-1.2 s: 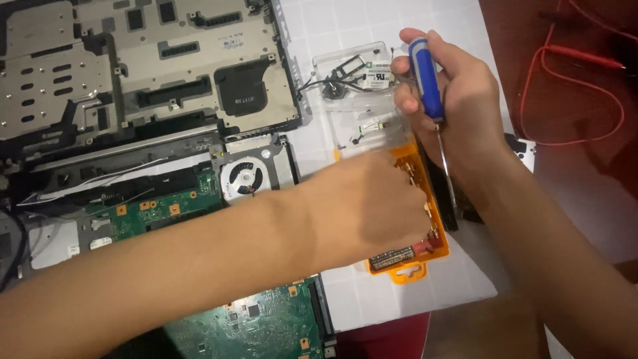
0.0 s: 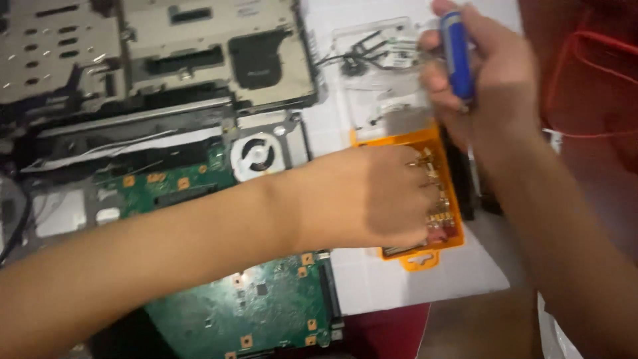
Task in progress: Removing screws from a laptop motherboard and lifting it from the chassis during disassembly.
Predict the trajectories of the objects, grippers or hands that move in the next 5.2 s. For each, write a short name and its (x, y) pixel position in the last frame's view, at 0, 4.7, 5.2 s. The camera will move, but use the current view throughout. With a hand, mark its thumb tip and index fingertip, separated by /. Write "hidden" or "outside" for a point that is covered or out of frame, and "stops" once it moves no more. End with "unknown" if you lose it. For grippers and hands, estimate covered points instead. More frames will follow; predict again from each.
left hand: (413, 196)/(385, 220) (298, 339)/(289, 333) (313, 347)/(297, 306)

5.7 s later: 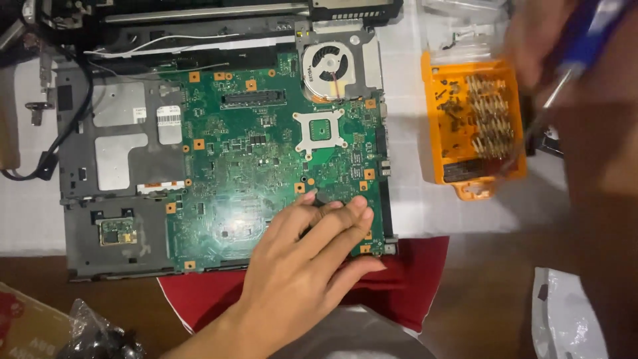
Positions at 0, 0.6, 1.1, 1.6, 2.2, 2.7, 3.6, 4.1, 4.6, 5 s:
blue and grey screwdriver: (576, 62) (495, 228) (492, 230) (462, 233) (441, 262) (432, 301) (407, 272) (414, 288) (412, 273) (437, 262)
left hand: (383, 260)/(369, 214) (380, 269)/(367, 219) (382, 266)/(369, 220) (383, 269)/(369, 221) outside/(509, 278) outside (468, 303)/(519, 292) (475, 338)/(529, 318) (484, 314)/(528, 288) outside
right hand: (628, 36)/(521, 87) (580, 191)/(509, 201) (582, 209)/(506, 204) (508, 216)/(464, 213) (383, 203)/(392, 229) (418, 291)/(411, 202) (404, 271)/(389, 200) (389, 264)/(384, 187) (399, 262)/(407, 179) (396, 261)/(427, 207)

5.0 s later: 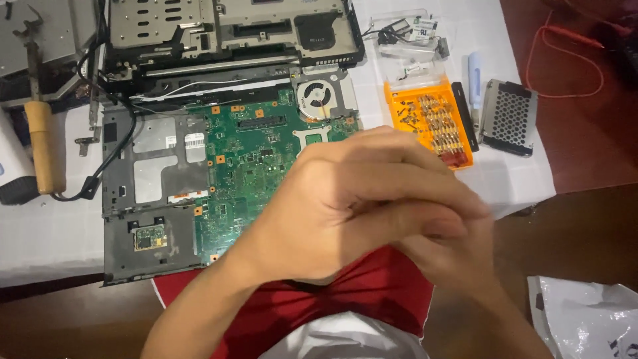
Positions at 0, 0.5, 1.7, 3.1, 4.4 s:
blue and grey screwdriver: (406, 196) (424, 188) (416, 177) (427, 177) (396, 204)
left hand: (456, 212)/(473, 212) (449, 199)/(478, 199) (344, 245)/(332, 192) stops
right hand: (383, 217)/(401, 179) (390, 207)/(406, 204) (419, 182)/(436, 126) (439, 172)/(471, 126) (435, 190)/(403, 177)

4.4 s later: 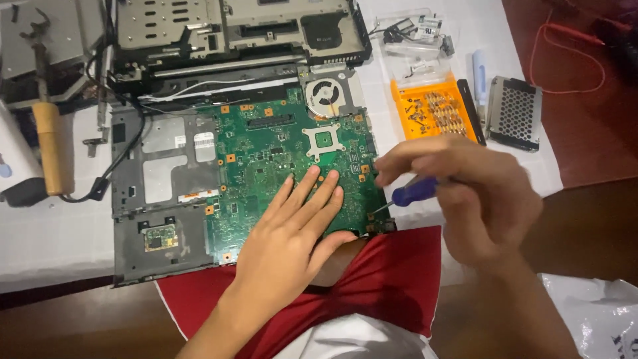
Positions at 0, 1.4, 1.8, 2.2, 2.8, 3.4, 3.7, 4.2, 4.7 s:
blue and grey screwdriver: (411, 193) (380, 189) (361, 181) (343, 174) (325, 191) (370, 153) (394, 133) (535, 132) (489, 115)
left hand: (353, 237)/(342, 192) (275, 228)/(259, 195) (264, 223)/(261, 202) (263, 226)/(260, 203) (240, 211)/(236, 191) (242, 209)/(238, 193) (243, 213)/(238, 190) (227, 220)/(239, 194) (230, 186)/(246, 125)
right hand: (450, 178)/(417, 167) (361, 133)/(343, 149) (330, 163)/(319, 173) (307, 184)/(295, 174) (301, 200)/(291, 181) (312, 214)/(286, 185) (366, 141)/(355, 146) (497, 99)/(497, 104) (453, 119)/(448, 114)

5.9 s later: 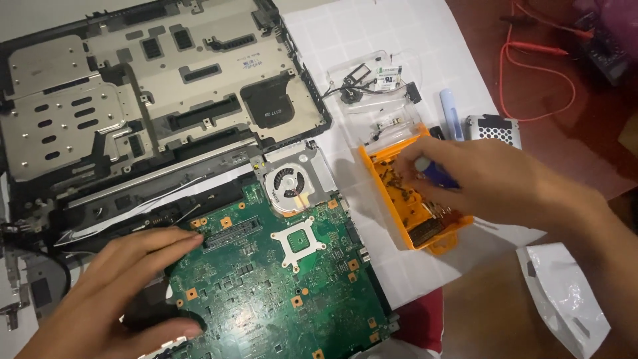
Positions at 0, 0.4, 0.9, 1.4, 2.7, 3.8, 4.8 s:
blue and grey screwdriver: (444, 177) (447, 184) (258, 264) (222, 271) (176, 235) (464, 81) (444, 96)
left hand: (197, 329)/(201, 237) (196, 333)/(200, 239) (190, 337)/(179, 226) (195, 337)/(173, 219) (192, 343)/(179, 236) (171, 312)/(192, 287) (370, 174)/(398, 176)
right hand: (416, 186)/(413, 183) (418, 196)/(405, 189) (242, 284)/(227, 272) (211, 292)/(196, 276) (157, 265)/(150, 259) outside/(463, 24) (436, 24)/(444, 55)

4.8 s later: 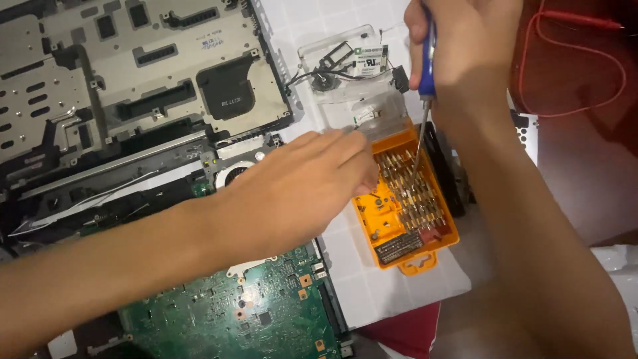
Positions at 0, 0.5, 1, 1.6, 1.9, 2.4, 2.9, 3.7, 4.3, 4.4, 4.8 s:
blue and grey screwdriver: (427, 88) (401, 98) (409, 94) stops
left hand: (329, 181)/(362, 185) (325, 189)/(340, 189) (338, 186)/(358, 186) (347, 184)/(350, 187) (352, 196)/(352, 197) (350, 228)/(369, 230) (314, 186)/(329, 198) (305, 170)/(340, 162) (300, 168)/(348, 151) (301, 167)/(349, 146) (299, 178)/(354, 164)
right hand: outside/(427, 34) outside/(389, 21) outside/(387, 6) outside/(406, 34) (411, 14)/(402, 33) (409, 22)/(400, 37) (408, 12)/(407, 32) outside/(388, 7) outside/(386, 4) outside/(384, 4) outside/(383, 4)

